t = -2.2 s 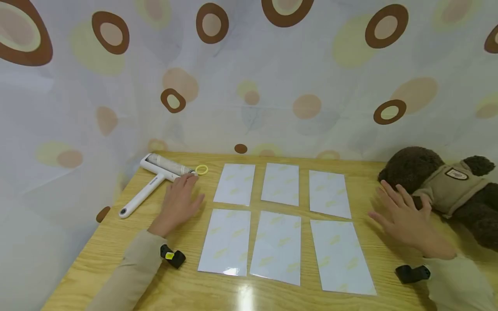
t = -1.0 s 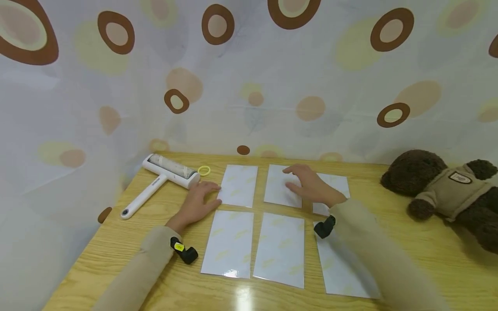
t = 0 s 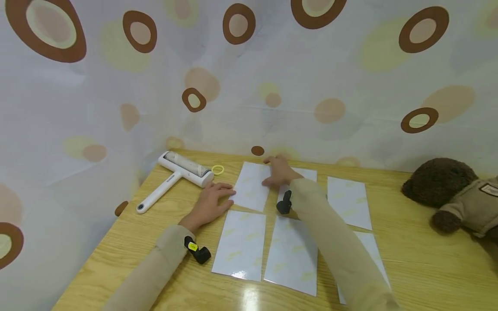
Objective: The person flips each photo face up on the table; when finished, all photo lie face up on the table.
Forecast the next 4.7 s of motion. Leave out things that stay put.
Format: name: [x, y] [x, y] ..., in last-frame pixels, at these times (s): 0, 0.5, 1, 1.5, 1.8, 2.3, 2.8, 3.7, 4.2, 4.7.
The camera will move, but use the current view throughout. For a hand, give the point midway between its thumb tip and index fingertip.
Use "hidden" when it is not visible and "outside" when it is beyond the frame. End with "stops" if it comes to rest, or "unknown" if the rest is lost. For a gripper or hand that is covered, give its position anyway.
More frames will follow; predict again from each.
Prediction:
photo of orange maple leaves: [252, 186] [251, 175] [247, 172] [253, 177] [252, 179] [254, 184] stops
left hand: [241, 195] [238, 181] [243, 175] [253, 183] [254, 195] [250, 197] [250, 198] [258, 195] [279, 191] [291, 199]
right hand: [268, 171] [270, 160] [254, 157] [258, 165] [263, 172] [266, 177] [266, 183] [304, 178] [310, 175] [309, 175]

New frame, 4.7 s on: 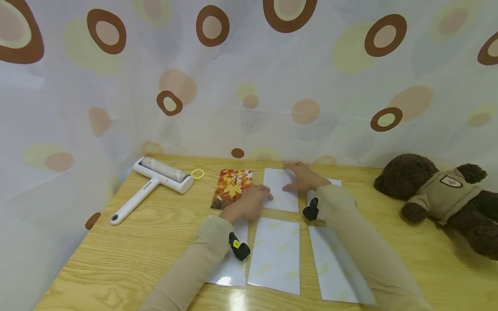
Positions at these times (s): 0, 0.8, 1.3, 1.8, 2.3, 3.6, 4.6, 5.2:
photo of a potted plant: [331, 187] [331, 187] [331, 187] [331, 187] [331, 187] [331, 187] [331, 187] [343, 202]
left hand: [272, 200] [266, 181] [272, 178] [280, 175] [282, 176] [277, 195] [307, 203] [323, 209]
right hand: [289, 175] [288, 172] [278, 170] [275, 162] [281, 165] [288, 189] [322, 184] [330, 184]

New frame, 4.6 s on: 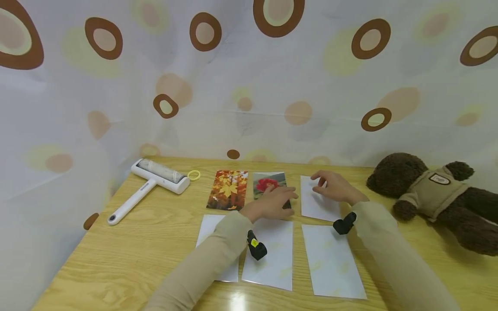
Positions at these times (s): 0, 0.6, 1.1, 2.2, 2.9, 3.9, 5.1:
photo of a potted plant: [320, 199] [321, 197] [322, 199] [325, 195] [321, 189] [319, 196] [315, 197]
left hand: [300, 202] [317, 207] [315, 208] [315, 190] [326, 185] [321, 205] [310, 194]
right hand: [315, 183] [323, 183] [323, 182] [317, 169] [324, 168] [329, 187] [326, 188]

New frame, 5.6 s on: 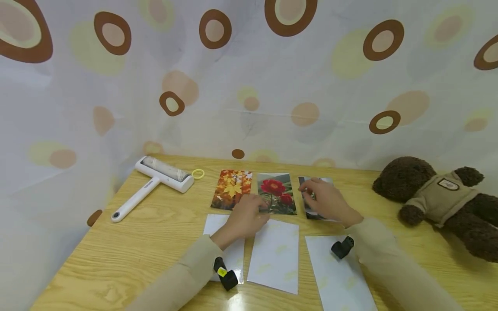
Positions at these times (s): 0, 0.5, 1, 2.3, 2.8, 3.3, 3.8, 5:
photo of pink flowers: [226, 249] [226, 249] [226, 249] [220, 248] [220, 249] [219, 249] [221, 248] [215, 239]
left hand: [274, 210] [235, 215] [218, 233] [218, 240] [218, 245] [218, 240] [216, 233] [223, 225]
right hand: [304, 192] [265, 209] [245, 222] [237, 230] [239, 228] [240, 227] [239, 228] [224, 219]

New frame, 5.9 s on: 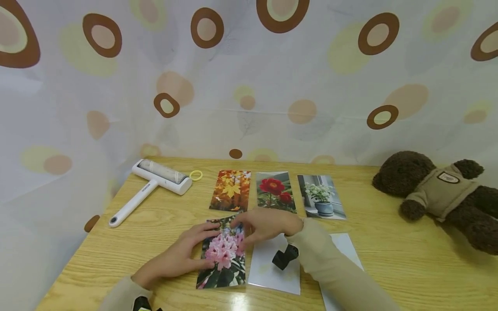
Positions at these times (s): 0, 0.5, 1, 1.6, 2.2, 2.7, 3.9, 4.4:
left hand: [227, 242] [224, 243] [234, 246] [263, 255] [267, 253] [265, 239] [284, 245] [277, 254]
right hand: [241, 234] [243, 227] [276, 220] [291, 225] [288, 229] [292, 222] [287, 224] [292, 234]

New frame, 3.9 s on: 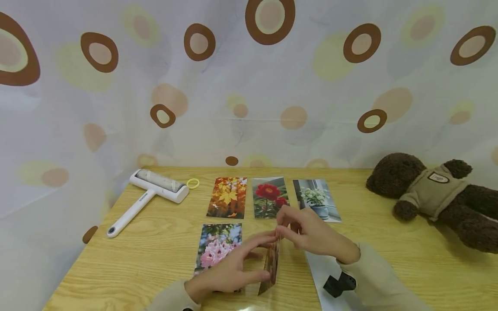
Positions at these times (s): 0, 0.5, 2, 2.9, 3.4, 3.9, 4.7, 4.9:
photo of red landscape with blue sky: [334, 281] [334, 281] [334, 281] [340, 277] [331, 257] [334, 253] [343, 261] [344, 264]
left hand: [279, 248] [274, 258] [294, 263] [339, 298] [319, 244] [333, 247] [341, 254] [344, 260]
right hand: [282, 227] [287, 237] [318, 241] [328, 240] [332, 222] [326, 213] [343, 212] [347, 215]

